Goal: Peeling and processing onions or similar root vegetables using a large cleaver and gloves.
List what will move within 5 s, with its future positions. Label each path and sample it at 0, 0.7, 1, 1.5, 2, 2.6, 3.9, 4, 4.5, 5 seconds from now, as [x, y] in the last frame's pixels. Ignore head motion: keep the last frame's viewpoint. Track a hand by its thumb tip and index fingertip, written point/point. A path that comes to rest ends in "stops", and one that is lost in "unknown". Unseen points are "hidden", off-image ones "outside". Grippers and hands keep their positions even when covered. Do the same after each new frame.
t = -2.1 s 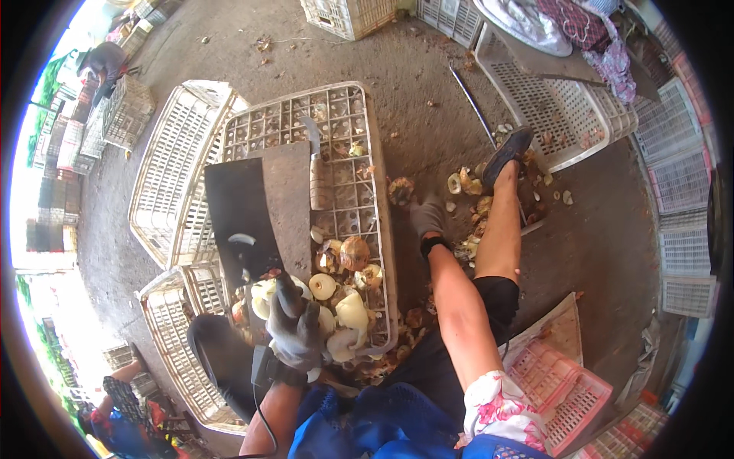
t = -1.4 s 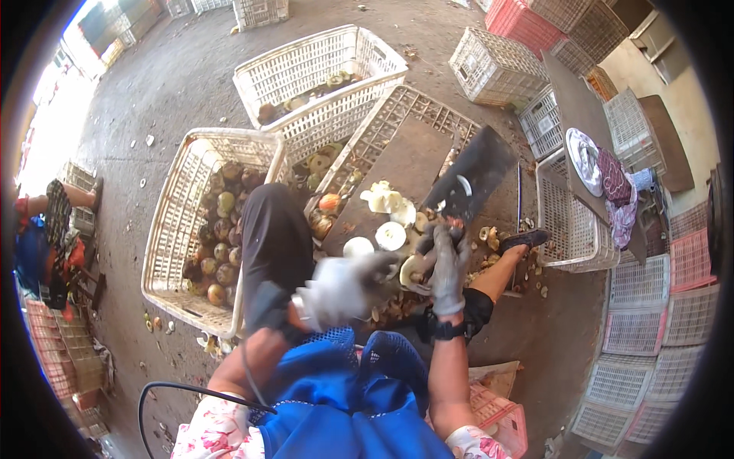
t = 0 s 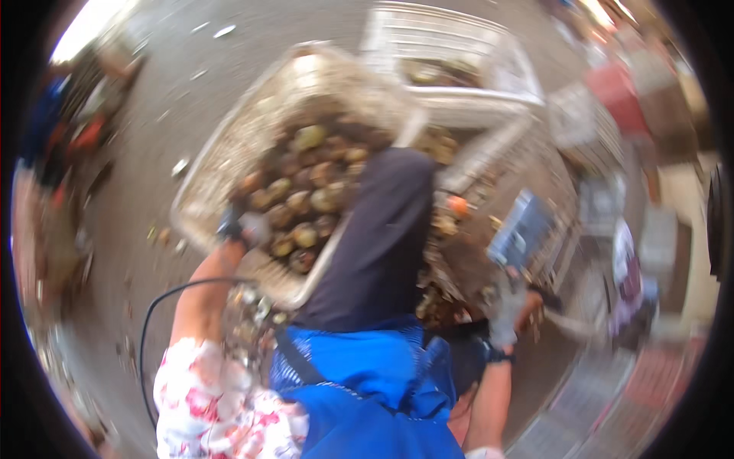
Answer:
large steel cleaver: [520, 232] [502, 220] [522, 257] [487, 297] [466, 289] [484, 252] [475, 269] [474, 261] [516, 271] [549, 293]
round yellow-brown palm fruit: hidden [248, 167] [451, 229] [451, 256] [453, 260] [456, 268] [470, 264] [476, 265] stops
left hand: [264, 227]/[261, 226] [246, 156]/[255, 149] [452, 242]/[452, 209] [456, 282]/[451, 237] [451, 279]/[456, 244] [450, 278]/[462, 244] [468, 292]/[467, 265] [473, 288]/[477, 259] [489, 267]/[473, 231] [486, 255]/[480, 242]
right hand: [502, 278]/[503, 269] [481, 252]/[477, 250] [501, 296]/[503, 294] [480, 339]/[495, 320] [475, 347]/[486, 326] [473, 288]/[477, 280] [480, 324]/[490, 304] [479, 311]/[484, 298] [490, 319]/[493, 307] [505, 327]/[506, 323]

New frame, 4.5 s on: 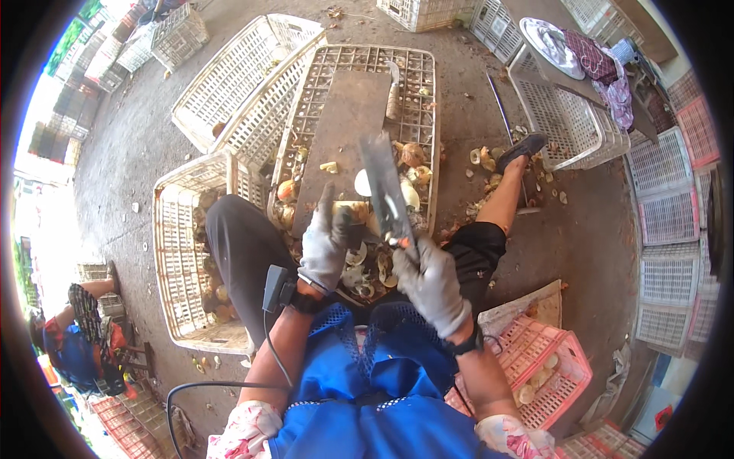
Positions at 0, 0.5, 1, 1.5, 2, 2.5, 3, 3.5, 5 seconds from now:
large steel cleaver: [385, 189] [435, 177] [345, 210] [344, 205] [352, 211] [376, 208] [399, 199] [604, 378] [340, 118]
round yellow-brown palm fruit: [351, 213] [351, 211] [345, 212] [340, 213] [335, 214] [360, 207] [391, 189] [615, 363] hidden
left hand: [350, 211]/[331, 190] [337, 204]/[341, 194] [342, 224]/[335, 194] [338, 226]/[333, 198] [323, 222]/[321, 207] [342, 211]/[336, 200] [360, 205]/[347, 202] [362, 233]/[359, 225] [269, 235]/[256, 238]
right hand: [396, 255]/[395, 240] [402, 257]/[406, 250] [351, 271]/[361, 252] [357, 268]/[364, 247] [361, 268]/[367, 252] [387, 257]/[386, 254] [419, 249]/[427, 272] [577, 386]/[574, 379] [345, 151]/[348, 160]

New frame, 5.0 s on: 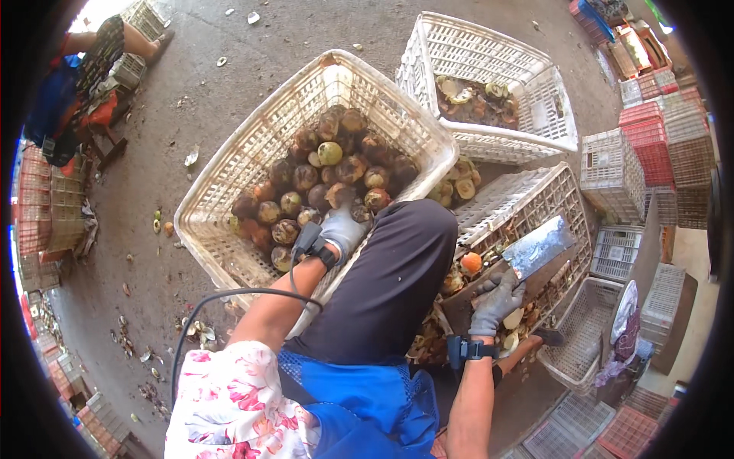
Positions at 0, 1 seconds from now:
large steel cleaver: [537, 248] [505, 333]
round dark brown palm fruit: [341, 196] [471, 305]
left hand: [369, 220]/[348, 201] [465, 326]/[473, 279]
right hand: [513, 269]/[507, 274] [474, 381]/[488, 371]

